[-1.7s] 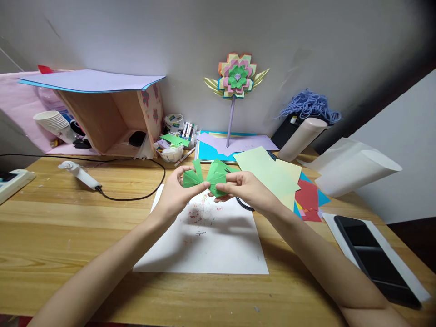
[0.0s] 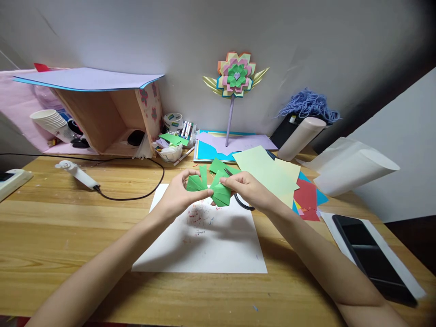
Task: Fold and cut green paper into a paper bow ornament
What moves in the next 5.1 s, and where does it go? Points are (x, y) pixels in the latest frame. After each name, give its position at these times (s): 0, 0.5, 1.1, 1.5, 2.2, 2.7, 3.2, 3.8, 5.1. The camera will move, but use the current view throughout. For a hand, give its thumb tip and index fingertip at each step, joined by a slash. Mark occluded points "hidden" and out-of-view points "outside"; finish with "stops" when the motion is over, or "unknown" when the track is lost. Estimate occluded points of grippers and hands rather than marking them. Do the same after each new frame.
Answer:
green paper bow: (208, 185) (210, 189) (221, 223) (210, 216) (181, 189) (180, 177) stops
light green paper sheet: (267, 175) (267, 175) (267, 175) (267, 175) (267, 175) (267, 175) (267, 175) (267, 170) (204, 221)
left hand: (213, 190)/(201, 175) (213, 194)/(204, 179) (224, 236)/(220, 213) (215, 221)/(206, 211) (184, 189)/(180, 192) (181, 177)/(177, 178) (226, 166)/(224, 163) (248, 156)/(242, 149) (191, 199)/(186, 209)
right hand: (220, 178)/(216, 201) (221, 186)/(222, 201) (228, 213)/(228, 210) (221, 212)/(223, 213) (234, 201)/(234, 205) (229, 199)/(230, 204) (288, 186)/(294, 182) (301, 180)/(299, 184) (242, 173)/(240, 168)

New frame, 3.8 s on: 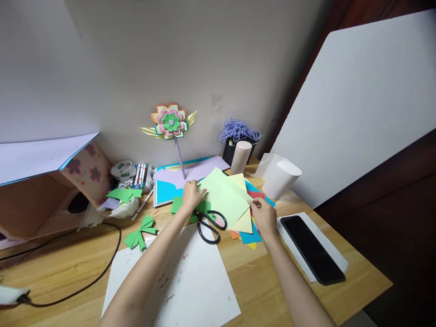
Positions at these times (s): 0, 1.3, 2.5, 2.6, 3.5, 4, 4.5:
light green paper sheet: (225, 196) (173, 283) (155, 258) (157, 262) (174, 280) stops
dark green paper strip: (190, 209) (191, 208) (225, 199) stops
small green paper scrap: hidden hidden (185, 231) (185, 231) (150, 189) (114, 203) hidden
left hand: (205, 189)/(199, 183) (151, 268)/(149, 281) (129, 262)/(140, 256) (132, 263)/(141, 259) (145, 273)/(147, 287) (143, 274)/(144, 290) (146, 273)/(146, 286)
right hand: (250, 201)/(250, 204) (203, 208)/(201, 203) (216, 218)/(213, 222) (216, 217)/(215, 222) (147, 195)/(150, 190) (123, 207)/(119, 211) (164, 197)/(158, 198)

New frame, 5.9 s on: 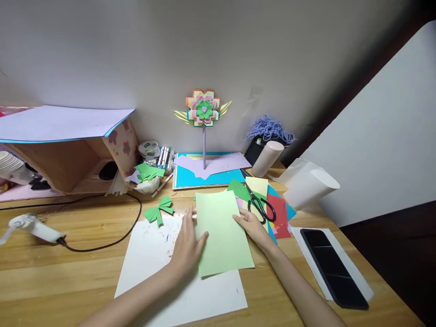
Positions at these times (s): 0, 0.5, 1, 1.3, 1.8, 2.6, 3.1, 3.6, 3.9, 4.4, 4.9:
light green paper sheet: (222, 232) (221, 239) (220, 240) (221, 238) (224, 231) (217, 220) (214, 214) (216, 210) (219, 211) (223, 217) (223, 216)
left hand: (204, 230)/(196, 209) (201, 235)/(204, 218) (196, 233)/(200, 214) (199, 233)/(201, 213) (213, 267)/(221, 238) (200, 227)/(205, 223) (207, 207)/(202, 203) (210, 205)/(205, 208) (213, 210)/(211, 214) (216, 218)/(216, 226) (214, 218)/(214, 228)
right hand: (233, 215)/(226, 212) (235, 229)/(220, 217) (229, 237)/(216, 226) (231, 234)/(216, 220) (236, 216)/(234, 203) (247, 207)/(237, 210) (232, 213)/(235, 217) (237, 208)/(242, 202) (229, 213)/(225, 207) stops

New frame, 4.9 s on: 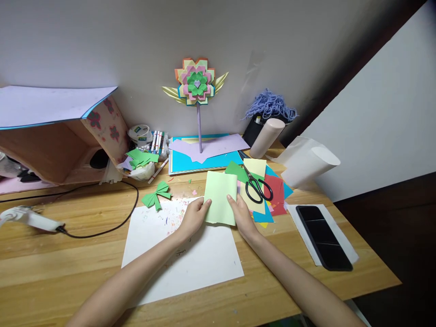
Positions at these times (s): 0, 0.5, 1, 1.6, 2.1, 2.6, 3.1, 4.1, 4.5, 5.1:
light green paper sheet: (220, 198) (220, 198) (217, 197) (219, 198) (219, 200) (220, 200) (220, 199) (215, 194) (214, 193) (225, 185)
left hand: (211, 201)/(211, 210) (209, 200)/(204, 211) (202, 195)/(201, 207) (204, 197)/(203, 207) (205, 197)/(202, 208) (205, 197)/(201, 208) (204, 197)/(200, 208) (201, 194)/(200, 206) (200, 193)/(198, 205) (201, 192)/(203, 200)
right hand: (228, 195)/(225, 191) (228, 196)/(225, 190) (227, 197)/(226, 200) (235, 194)/(238, 199) (232, 199)/(230, 195) (233, 195)/(234, 197) (230, 200)/(225, 201) (219, 209)/(219, 217) (218, 214)/(217, 223) (227, 197)/(227, 210)

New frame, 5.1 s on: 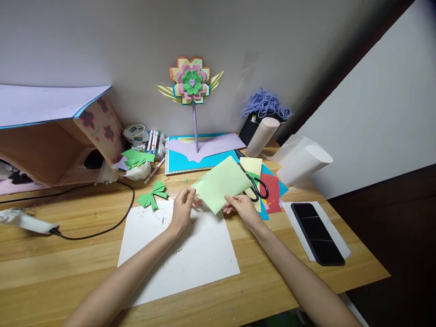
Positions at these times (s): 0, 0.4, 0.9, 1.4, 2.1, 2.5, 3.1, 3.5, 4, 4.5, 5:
light green paper sheet: (221, 184) (215, 186) (214, 185) (215, 187) (216, 192) (215, 187) (219, 186) (218, 194) (216, 201) (228, 182) (204, 198)
left hand: (197, 191)/(199, 199) (213, 205)/(209, 221) (212, 204)/(209, 216) (213, 205)/(208, 218) (211, 208)/(205, 217) (208, 204)/(206, 210) (196, 198)/(198, 201) (195, 198)/(197, 204) (191, 197)/(191, 202) (196, 192)/(201, 201) (203, 199)/(200, 210)
right hand: (223, 196)/(223, 209) (221, 196)/(222, 213) (216, 207)/(214, 206) (222, 204)/(221, 206) (230, 198)/(230, 200) (224, 199)/(227, 200) (233, 194)/(233, 196) (238, 193)/(236, 192) (237, 197)/(238, 201) (239, 198)/(241, 197) (217, 210)/(223, 208)

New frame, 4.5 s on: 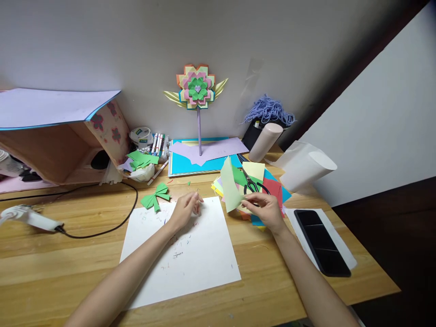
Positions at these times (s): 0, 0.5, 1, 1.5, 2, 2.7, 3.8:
light green paper sheet: (230, 186) (206, 201) (206, 204) (207, 202) (206, 209) (206, 219) (210, 213)
left hand: (198, 195)/(202, 204) (205, 202)/(202, 213) (196, 197)/(198, 208) (199, 196)/(199, 208) (198, 197)/(199, 197) (194, 211)/(198, 197) (202, 207)/(202, 194)
right hand: (241, 202)/(243, 202) (219, 214)/(224, 211) (216, 217)/(223, 220) (215, 217)/(218, 219) (223, 214)/(232, 216) (231, 200)/(233, 192) (232, 201)/(236, 185)

